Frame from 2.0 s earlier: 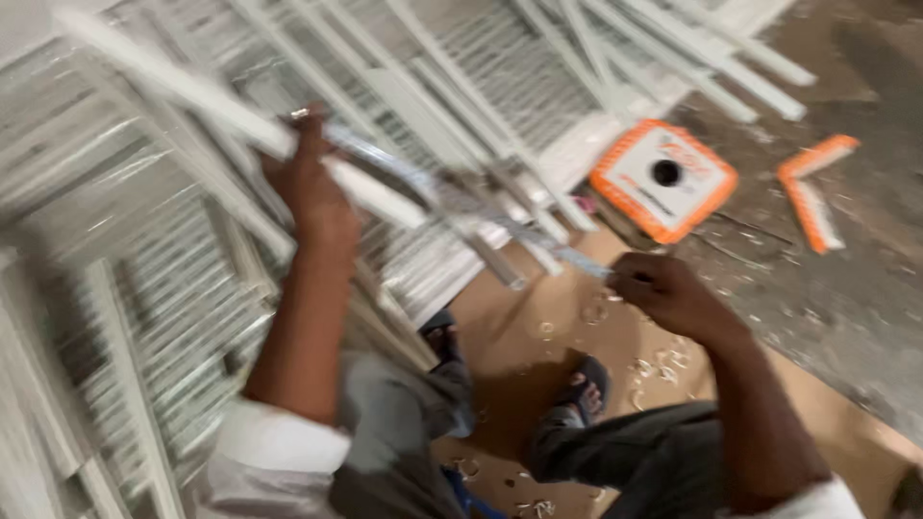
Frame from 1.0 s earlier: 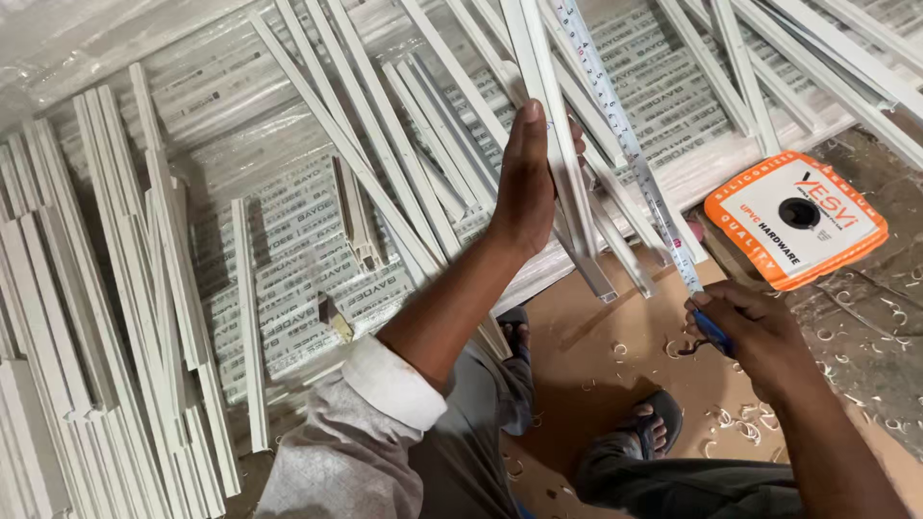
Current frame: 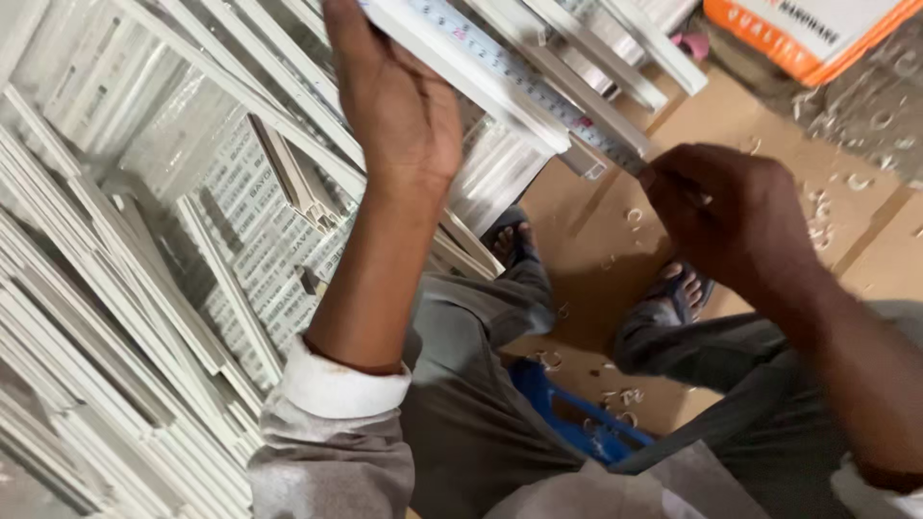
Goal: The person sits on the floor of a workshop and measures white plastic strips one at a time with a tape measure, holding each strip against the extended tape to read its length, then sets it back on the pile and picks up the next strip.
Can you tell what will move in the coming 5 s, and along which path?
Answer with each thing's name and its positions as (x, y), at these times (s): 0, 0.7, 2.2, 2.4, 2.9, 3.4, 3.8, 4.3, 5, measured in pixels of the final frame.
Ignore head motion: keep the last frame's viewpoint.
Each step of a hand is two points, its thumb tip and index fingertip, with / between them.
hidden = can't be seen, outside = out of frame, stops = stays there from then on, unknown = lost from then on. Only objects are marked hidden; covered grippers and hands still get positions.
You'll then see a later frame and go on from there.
blue tape measure: (656, 182) (683, 239) (678, 235) (677, 242) (669, 242) stops
short white plastic strip: (440, 50) (458, 2) (433, 8) (448, 29) (428, 60) (426, 61) (422, 60) stops
left hand: outside/(384, 0) (417, 0)/outside outside (380, 13)/outside (341, 23)/outside (330, 14)/outside (329, 18)/outside (330, 24)/outside (326, 21)/outside
right hand: (653, 182)/(652, 174) (673, 200)/(660, 200) (670, 204)/(658, 204) (663, 206)/(653, 198) (656, 203)/(654, 198) stops

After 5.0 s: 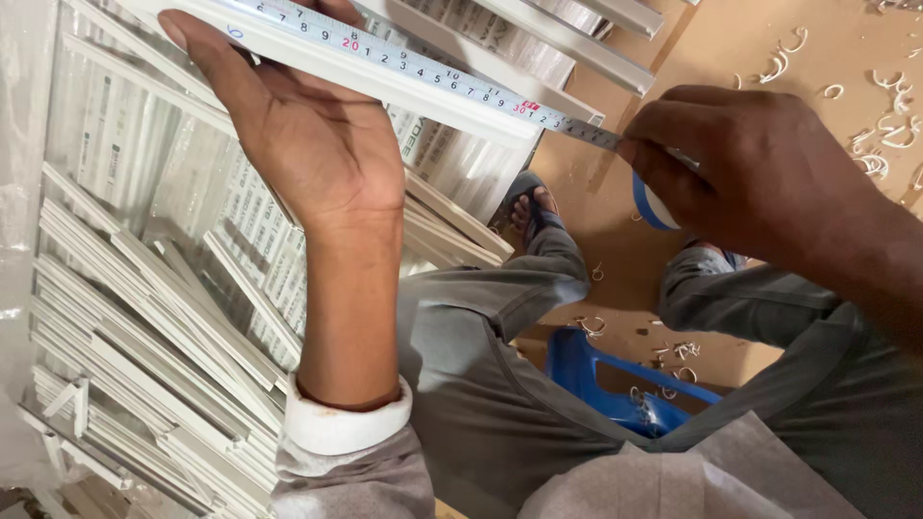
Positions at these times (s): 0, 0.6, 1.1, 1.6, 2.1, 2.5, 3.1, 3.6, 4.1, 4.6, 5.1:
blue tape measure: (655, 199) (653, 200) (654, 200) (652, 204) (658, 192) (653, 196) (651, 196) (652, 197) (653, 196) (653, 195) (678, 177)
short white plastic strip: (314, 56) (315, 57) (317, 55) (322, 60) (322, 56) (316, 54) (312, 53) (313, 52) (315, 50) (315, 49) (374, 51)
left hand: (187, 49)/outside (185, 48)/outside (188, 48)/(228, 3) (190, 37)/outside (187, 34)/outside (180, 33)/outside (179, 34)/outside (178, 30)/outside (182, 29)/outside (179, 34)/outside (252, 13)/outside
right hand: (630, 154)/(644, 148) (632, 157)/(642, 148) (634, 157)/(640, 150) (632, 160)/(641, 152) (637, 153)/(642, 144) (633, 154)/(640, 141) (630, 156)/(639, 149) (629, 158)/(642, 151) (632, 156)/(644, 150) (633, 155)/(642, 147) (654, 125)/(655, 114)

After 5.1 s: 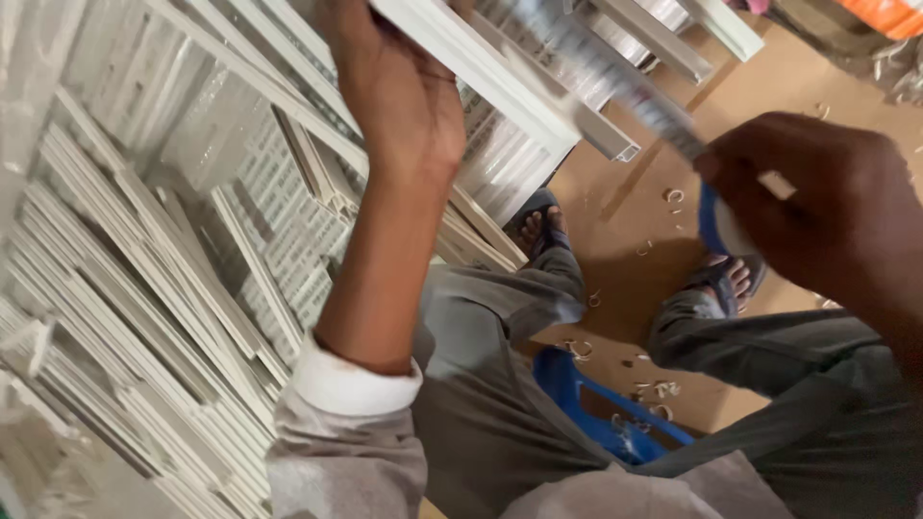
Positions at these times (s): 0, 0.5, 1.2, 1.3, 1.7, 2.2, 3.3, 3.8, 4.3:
blue tape measure: (723, 219) (807, 151) (840, 154) (830, 156) (820, 134) (787, 139) (657, 188) (671, 171) (721, 187)
short white plastic strip: hidden hidden hidden hidden outside outside (631, 67) (540, 40) (411, 32)
left hand: outside (472, 42)/outside outside outside outside outside outside outside outside
right hand: (710, 166)/(710, 157) (821, 86)/(802, 102) (861, 82)/(834, 94) (850, 84)/(824, 95) (832, 64)/(809, 87) (780, 87)/(764, 106) (661, 143)/(657, 160) (666, 118)/(657, 135) (697, 141)/(691, 165)

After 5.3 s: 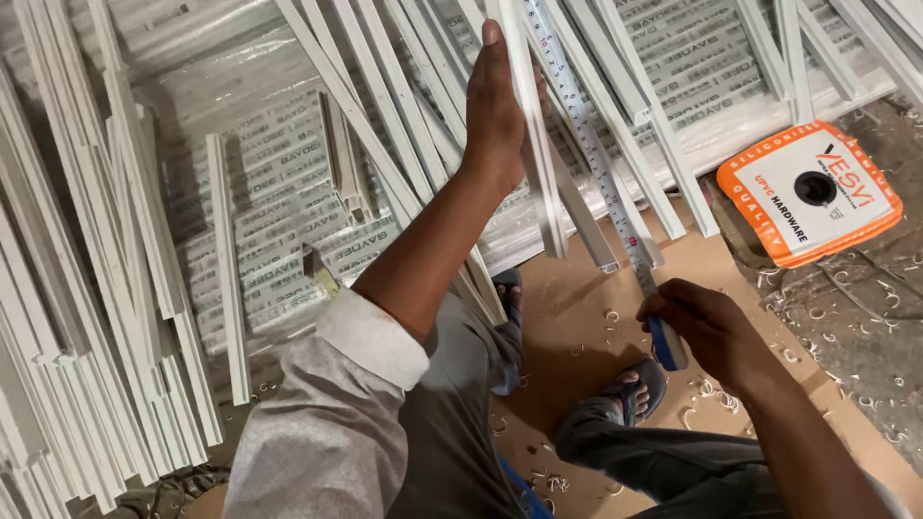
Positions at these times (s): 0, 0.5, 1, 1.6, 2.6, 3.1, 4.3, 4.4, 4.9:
blue tape measure: (665, 340) (649, 349) (638, 356) (639, 355) (642, 356) (640, 356) (662, 357) stops
short white plastic strip: (525, 94) (514, 128) (503, 160) (487, 155) (489, 155) (492, 156) (522, 130) (530, 134) (536, 131)
right hand: (661, 306)/(650, 319) (642, 310)/(639, 316) (634, 315)/(634, 315) (635, 312)/(635, 312) (637, 312)/(638, 314) (637, 313)/(639, 315) (654, 317)/(639, 327) stops

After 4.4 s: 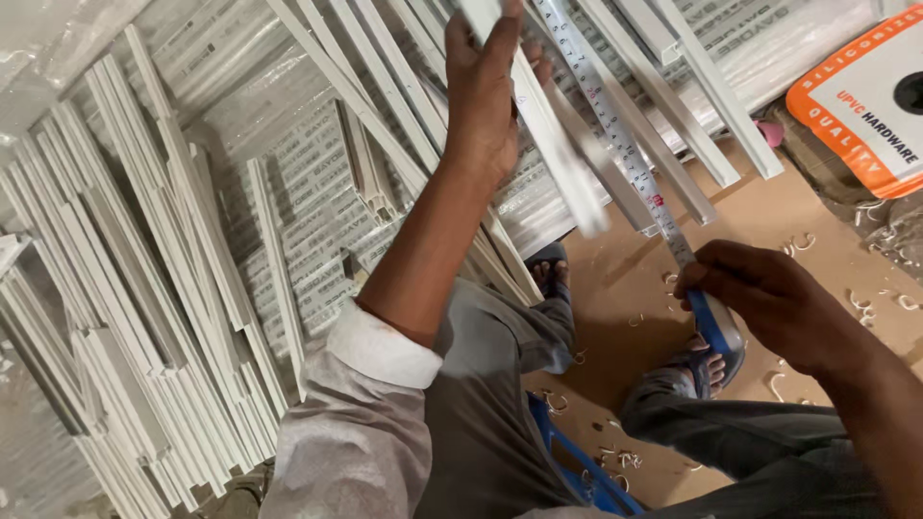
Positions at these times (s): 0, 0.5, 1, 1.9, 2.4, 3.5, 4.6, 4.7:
blue tape measure: (712, 320) (712, 323) (707, 324) (682, 335) stops
short white plastic strip: (528, 98) (532, 94) (531, 96) (506, 117) (501, 117) stops
left hand: (511, 5)/(502, 3) outside (477, 2)/outside (443, 4)/(475, 2) (436, 7)/outside (429, 10)/outside (427, 12)/outside (426, 16)/outside
right hand: (701, 275)/(687, 289) (696, 277)/(682, 292) (688, 280)/(677, 295) (667, 287)/(668, 290) (666, 289)/(670, 291) (671, 289)/(677, 297) stops

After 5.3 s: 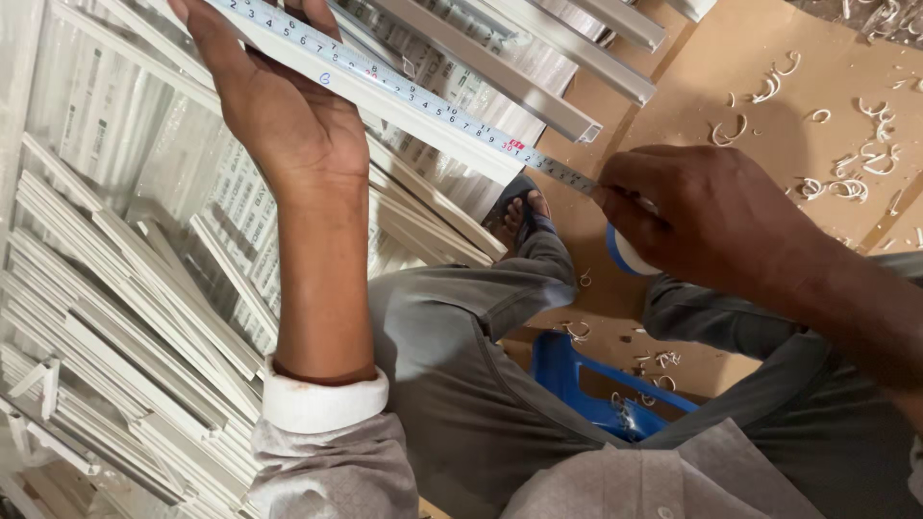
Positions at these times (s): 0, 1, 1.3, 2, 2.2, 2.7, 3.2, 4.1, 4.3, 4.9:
blue tape measure: (629, 248) (631, 249) (631, 250) (632, 247) (631, 247) (716, 145) (855, 10) (836, 4) outside outside
short white plastic strip: (348, 88) (349, 86) (349, 88) (349, 88) (347, 87) (384, 56) outside hidden hidden hidden
long white plastic strip: (695, 7) (695, 7) (695, 7) (695, 7) (695, 7) (695, 7) (695, 7) outside outside hidden
left hand: (193, 8)/outside (197, 10)/outside (196, 12)/outside (203, 7)/outside (205, 25)/outside outside outside outside outside outside
right hand: (604, 198)/(619, 202) (609, 200)/(619, 199) (606, 200)/(619, 199) (607, 196)/(623, 197) (608, 197)/(624, 198) (708, 80)/(688, 95) outside outside outside outside

